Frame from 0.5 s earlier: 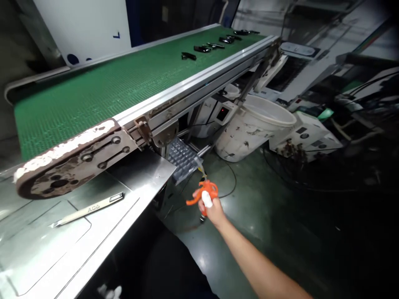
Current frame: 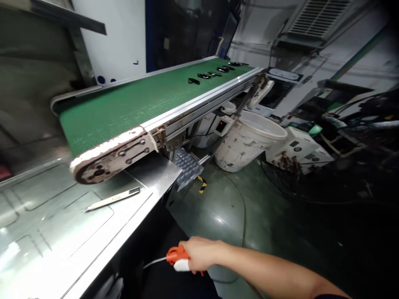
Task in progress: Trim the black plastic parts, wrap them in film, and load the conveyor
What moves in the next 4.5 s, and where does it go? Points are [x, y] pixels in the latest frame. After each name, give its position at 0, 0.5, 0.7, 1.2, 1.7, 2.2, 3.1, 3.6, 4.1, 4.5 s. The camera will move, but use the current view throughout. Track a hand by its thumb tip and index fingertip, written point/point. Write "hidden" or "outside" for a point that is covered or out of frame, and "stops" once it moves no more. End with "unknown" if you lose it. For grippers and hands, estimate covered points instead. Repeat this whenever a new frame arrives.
beige utility knife: [113, 199] [113, 199] [113, 199] [113, 199] [113, 199] [113, 199] [113, 199] [113, 199] [108, 204] [22, 275]
orange air blow gun: [178, 256] [179, 253] [193, 219] [179, 191] stops
right hand: [179, 272]/[183, 259] [181, 266]/[181, 261] [189, 227]/[187, 221] [164, 198]/[167, 194] outside outside [25, 269]/[18, 277] [79, 263]/[87, 260] [122, 202]/[104, 205] [69, 247]/[6, 275]

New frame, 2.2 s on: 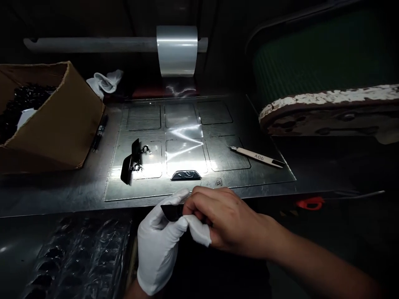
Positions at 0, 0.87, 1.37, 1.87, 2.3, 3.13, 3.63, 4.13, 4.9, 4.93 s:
beige utility knife: [257, 157] [257, 157] [257, 157] [248, 159] [206, 164] [233, 166] [241, 152] [249, 154] stops
black trapezoid plastic part: [173, 212] [182, 162] stops
black trapezoid plastic part: [186, 175] [186, 175] [186, 175] [186, 175] [186, 175] [186, 175] [187, 177] [152, 203] [145, 197] [143, 197]
clear plastic film strip: [185, 137] [185, 137] [185, 137] [185, 137] [185, 137] [185, 137] [185, 137] [185, 137] [167, 129] [167, 128]
left hand: [184, 214]/[178, 195] [167, 198]/[168, 181] unknown
right hand: [193, 220]/[190, 219] [201, 161]/[198, 162] [236, 187]/[235, 189] [262, 167]/[244, 157] [231, 170]/[202, 157] [260, 167]/[230, 162] [260, 165]/[240, 148] [228, 196]/[219, 186] [169, 180]/[153, 166] [170, 181]/[153, 166]

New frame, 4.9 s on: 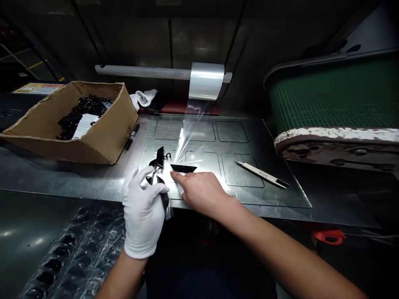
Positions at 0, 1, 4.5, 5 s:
black trapezoid plastic part: [165, 198] [87, 258] hidden hidden
left hand: [158, 189]/[168, 190] [85, 249]/[88, 256] unknown
right hand: [187, 188]/[173, 173] [187, 246]/[178, 238] outside outside

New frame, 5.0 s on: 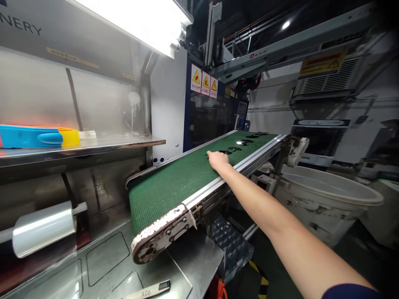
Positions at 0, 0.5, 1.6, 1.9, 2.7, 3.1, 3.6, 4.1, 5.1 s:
black trapezoid plastic part: [209, 154] outside outside outside outside outside outside hidden hidden
right hand: [204, 159]/[207, 156] outside outside outside outside outside outside unknown

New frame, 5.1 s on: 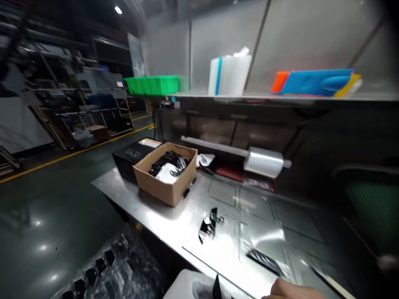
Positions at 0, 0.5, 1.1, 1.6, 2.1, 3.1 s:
beige utility knife: [337, 287] [337, 287] outside outside outside outside

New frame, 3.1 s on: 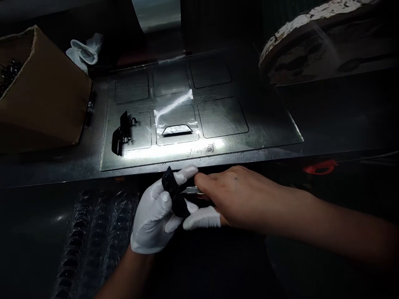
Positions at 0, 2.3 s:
black trapezoid plastic part: [175, 193] [162, 179]
left hand: [167, 188]/[185, 176] [159, 177]/[165, 166]

